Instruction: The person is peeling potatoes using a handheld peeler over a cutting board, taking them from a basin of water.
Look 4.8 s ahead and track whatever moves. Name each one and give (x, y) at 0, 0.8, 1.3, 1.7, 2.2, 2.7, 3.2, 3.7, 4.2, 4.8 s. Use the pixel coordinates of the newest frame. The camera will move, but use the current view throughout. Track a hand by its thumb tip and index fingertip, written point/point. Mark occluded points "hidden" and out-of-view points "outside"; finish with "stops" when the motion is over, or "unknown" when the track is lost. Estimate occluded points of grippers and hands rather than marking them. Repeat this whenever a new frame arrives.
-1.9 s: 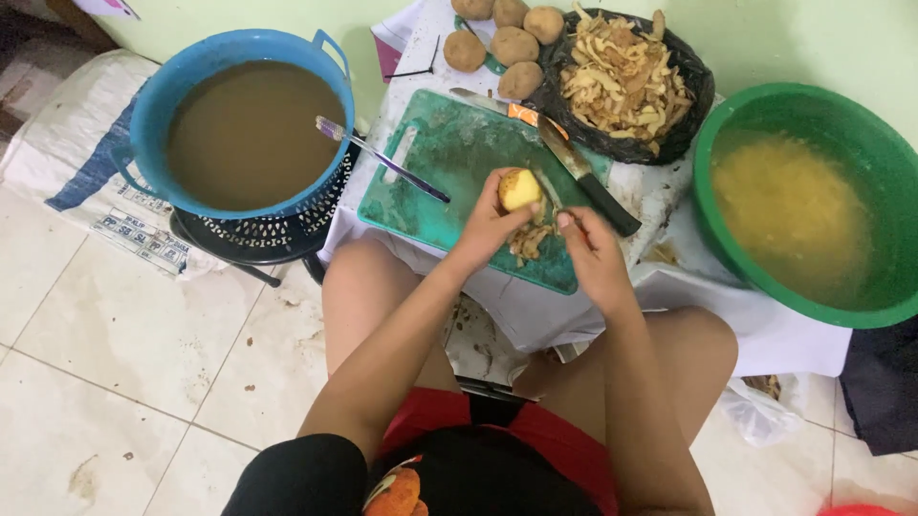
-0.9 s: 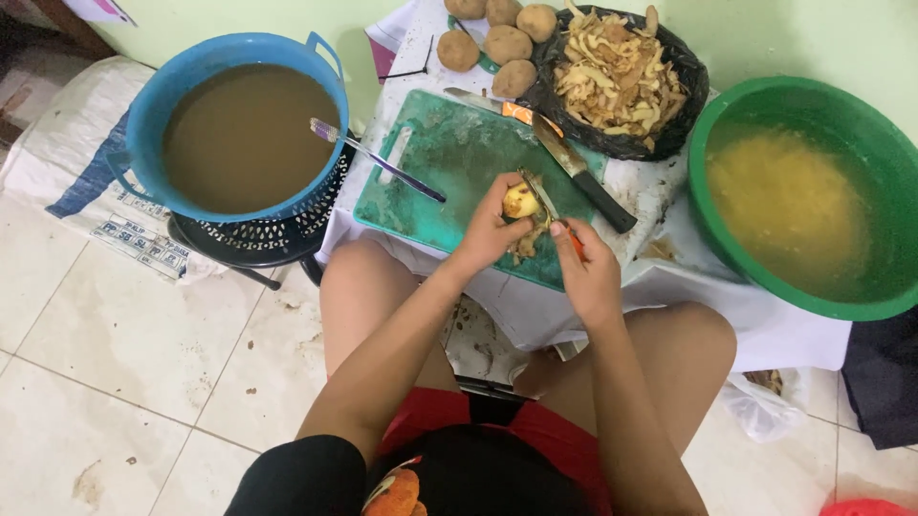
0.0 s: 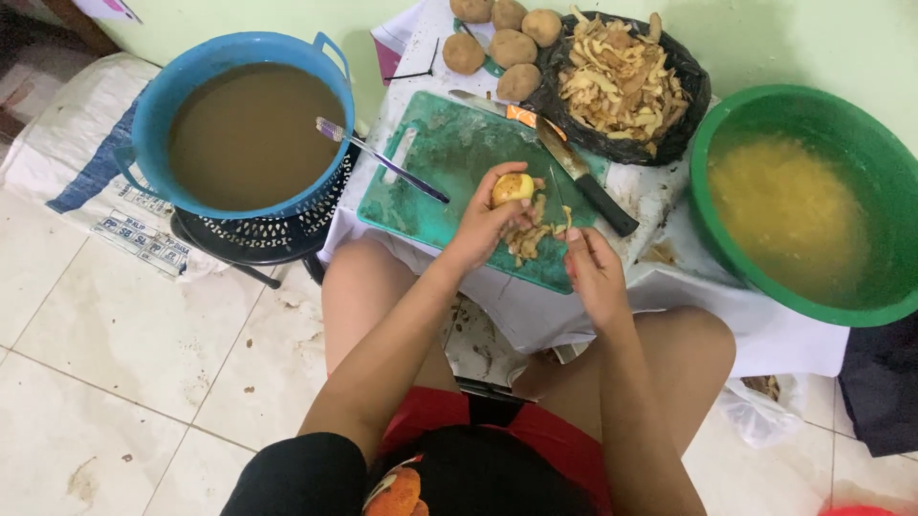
peeled yellow potato: (512, 189) (505, 188) (509, 205) (516, 200) (513, 195) (512, 196) (510, 193) (506, 191) (511, 191) (516, 209)
orange-handled peeler: (564, 212) (527, 231) (532, 209) (562, 209) (535, 234) (538, 218) (564, 211) (527, 235) (527, 225) (542, 213)
left hand: (529, 203)/(524, 166) (492, 164)/(514, 169) (500, 174)/(512, 175) (508, 184)/(510, 181) (493, 176)/(505, 182) (492, 180)/(506, 182) (494, 172)/(512, 171) (494, 167)/(523, 178) (498, 169)/(529, 198) (511, 188)/(514, 178)
right hand: (574, 230)/(557, 241) (527, 239)/(536, 235) (526, 216)/(532, 213) (561, 218)/(558, 215) (532, 245)/(544, 237) (531, 228)/(545, 220) (561, 218)/(565, 215) (525, 244)/(540, 235) (526, 235)/(535, 230) (541, 219)/(541, 217)

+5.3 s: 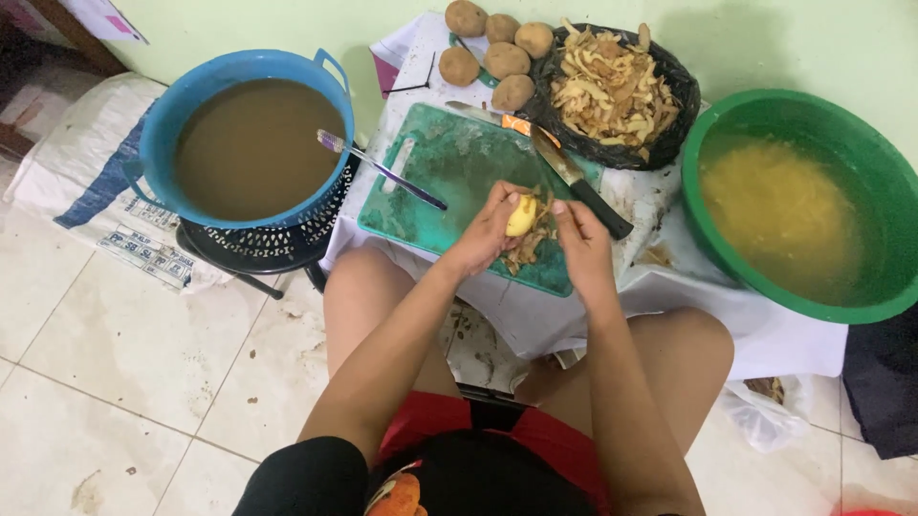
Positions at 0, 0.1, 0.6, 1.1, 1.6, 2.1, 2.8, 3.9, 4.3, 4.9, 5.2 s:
orange-handled peeler: (551, 198) (557, 197) (541, 226) (562, 213) (556, 233) (561, 215) (542, 224) (535, 228) (558, 206) (545, 232) (577, 204)
left hand: (515, 194)/(524, 201) (515, 191)/(526, 198) (496, 196)/(523, 194) (521, 205)/(533, 202) (510, 200)/(517, 188) (513, 201)/(523, 195) (496, 192)/(518, 190) (494, 183)/(523, 216) (507, 187)/(537, 202) (504, 181)/(537, 203) (514, 195)/(543, 204)
right hand: (557, 205)/(547, 214) (567, 205)/(553, 216) (541, 234)/(545, 233) (557, 214)/(559, 214) (557, 246)/(560, 239) (560, 222)/(564, 221) (539, 234)/(545, 232) (531, 239)/(544, 235) (549, 218)/(558, 219) (541, 242)/(551, 234) (576, 216)/(576, 213)

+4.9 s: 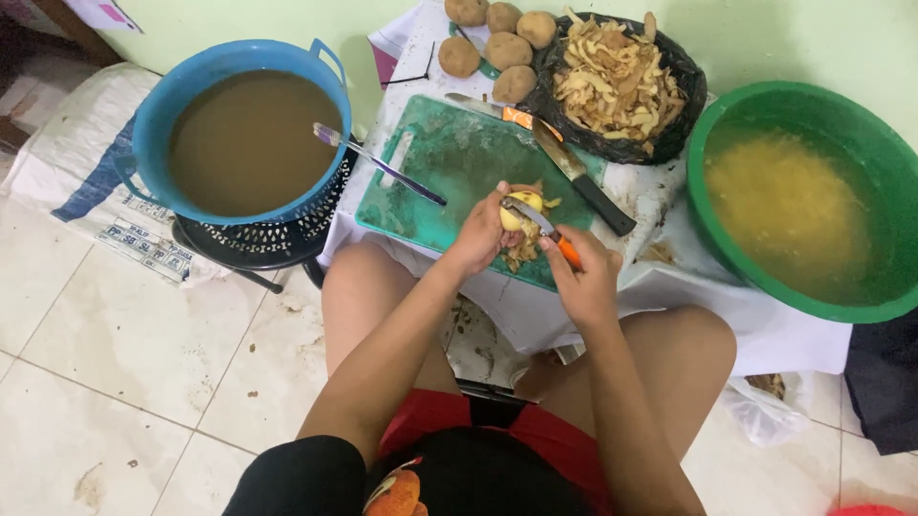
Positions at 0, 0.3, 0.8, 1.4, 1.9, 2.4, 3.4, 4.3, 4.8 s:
orange-handled peeler: (546, 229) (579, 202) (552, 229) (569, 210) (559, 218) (554, 226) (572, 208) (547, 218) (572, 205)
left hand: (505, 177)/(539, 199) (515, 191)/(545, 201) (508, 188)/(537, 185) (490, 183)/(528, 181) (498, 188)/(527, 194) (497, 185)/(532, 186) (504, 188)/(530, 191) (493, 173)/(525, 203) (500, 181)/(533, 196)
right hand: (543, 240)/(553, 231) (578, 214)/(578, 210) (550, 244)/(553, 241) (566, 220)/(567, 217) (560, 227)/(566, 227) (551, 238)/(563, 232) (568, 214)/(577, 213) (540, 230)/(549, 220) (566, 217)/(571, 210)

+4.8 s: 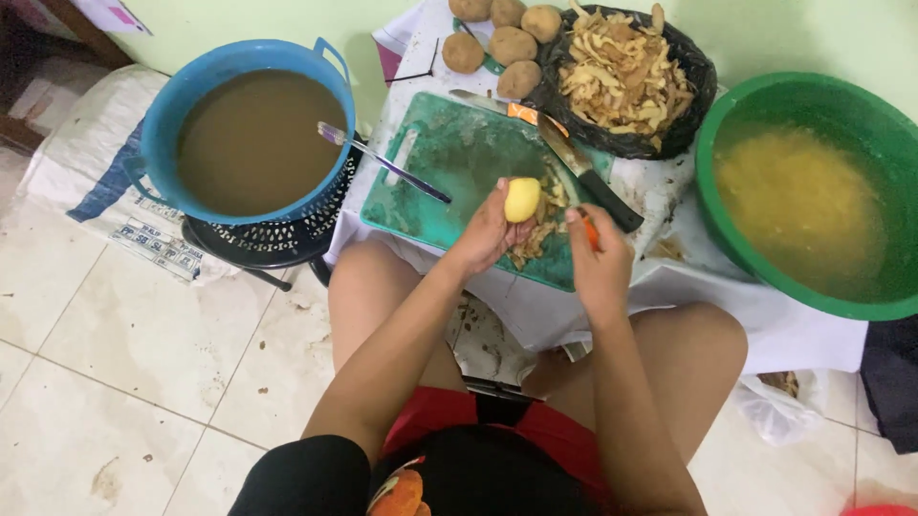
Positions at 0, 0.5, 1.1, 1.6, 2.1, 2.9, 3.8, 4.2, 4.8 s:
orange-handled peeler: (575, 204) (557, 211) (548, 215) (580, 201) (560, 216) (545, 226) (551, 212) (556, 218) (560, 214)
left hand: (502, 180)/(537, 195) (503, 181)/(522, 182) (500, 178)/(514, 181) (501, 178)/(514, 179) (504, 175)/(518, 174) (496, 175)/(520, 176) (510, 185)/(524, 183) (507, 184)/(528, 183) (506, 178)/(521, 176)
right hand: (569, 216)/(575, 209) (553, 220)/(560, 219) (548, 220)/(554, 221) (582, 206)/(577, 208) (560, 226)/(560, 226) (538, 236)/(554, 232) (546, 219)/(555, 213) (554, 227)/(560, 221) (556, 226)/(562, 221)

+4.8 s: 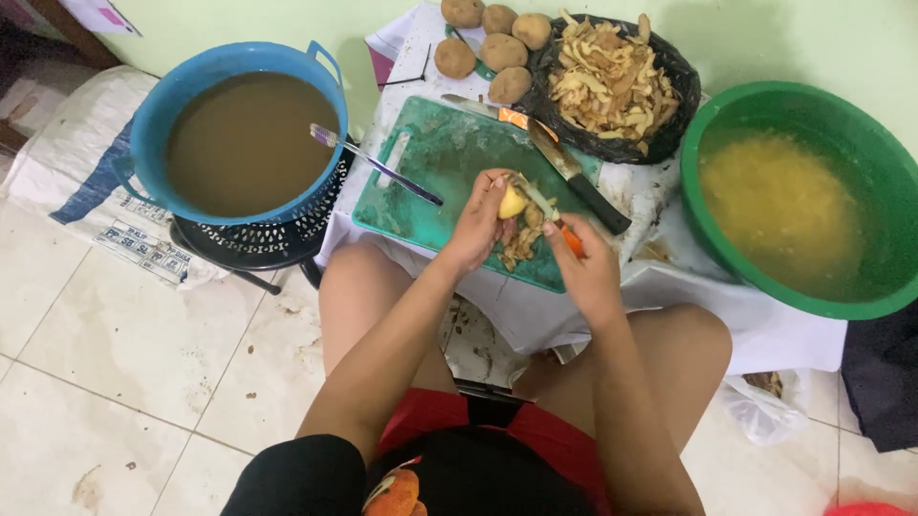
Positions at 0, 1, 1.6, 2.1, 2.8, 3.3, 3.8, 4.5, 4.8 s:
left hand: (499, 179)/(514, 177) (493, 182)/(510, 179) (492, 181)/(512, 180) (498, 186)/(518, 183) (518, 200)/(514, 178) (516, 197)/(519, 181) (521, 205)/(532, 192) (505, 195)/(524, 184) (506, 194)/(526, 181)

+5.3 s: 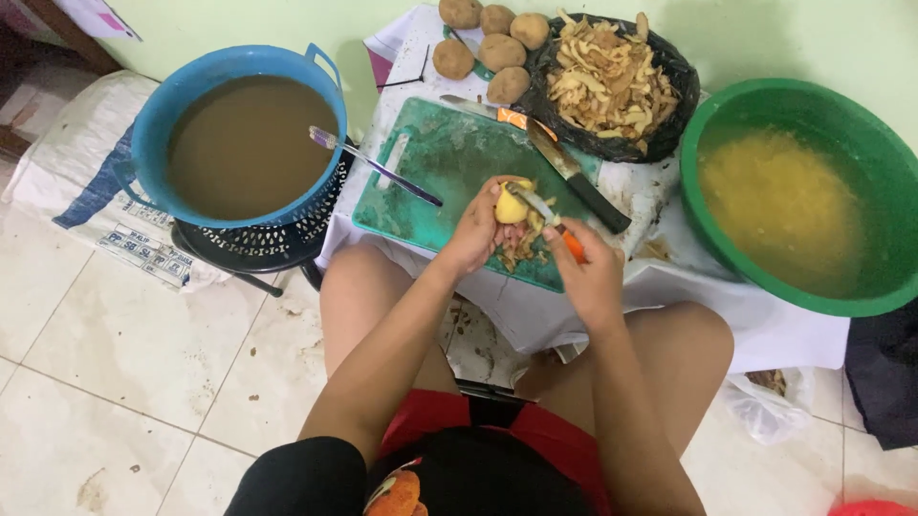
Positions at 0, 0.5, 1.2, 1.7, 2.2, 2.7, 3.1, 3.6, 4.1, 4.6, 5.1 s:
peeled yellow potato: (512, 204) (517, 206) (489, 195) (476, 160) (486, 130) (483, 164) (476, 167) stops
orange-handled peeler: (551, 218) (546, 206) (573, 210) (552, 228) (557, 240) (562, 213) (552, 208) (573, 215) (570, 208) (624, 184) (610, 182)
left hand: (496, 189)/(526, 182) (500, 190)/(522, 185) (467, 174)/(510, 185) (453, 146)/(488, 146) (457, 122)/(500, 113) (497, 179)/(487, 149) (545, 191)/(537, 179) (530, 230)/(534, 223) (555, 208)/(549, 206) (533, 226)/(522, 224) (524, 196)/(530, 193)
right hand: (548, 234)/(556, 227) (543, 216)/(548, 216) (581, 226)/(574, 220) (547, 244)/(556, 224) (563, 261)/(568, 245) (566, 245)/(571, 231) (551, 236)/(560, 219) (580, 235)/(584, 218) (577, 233)/(581, 216) (632, 207)/(638, 191) (628, 199)/(629, 186)

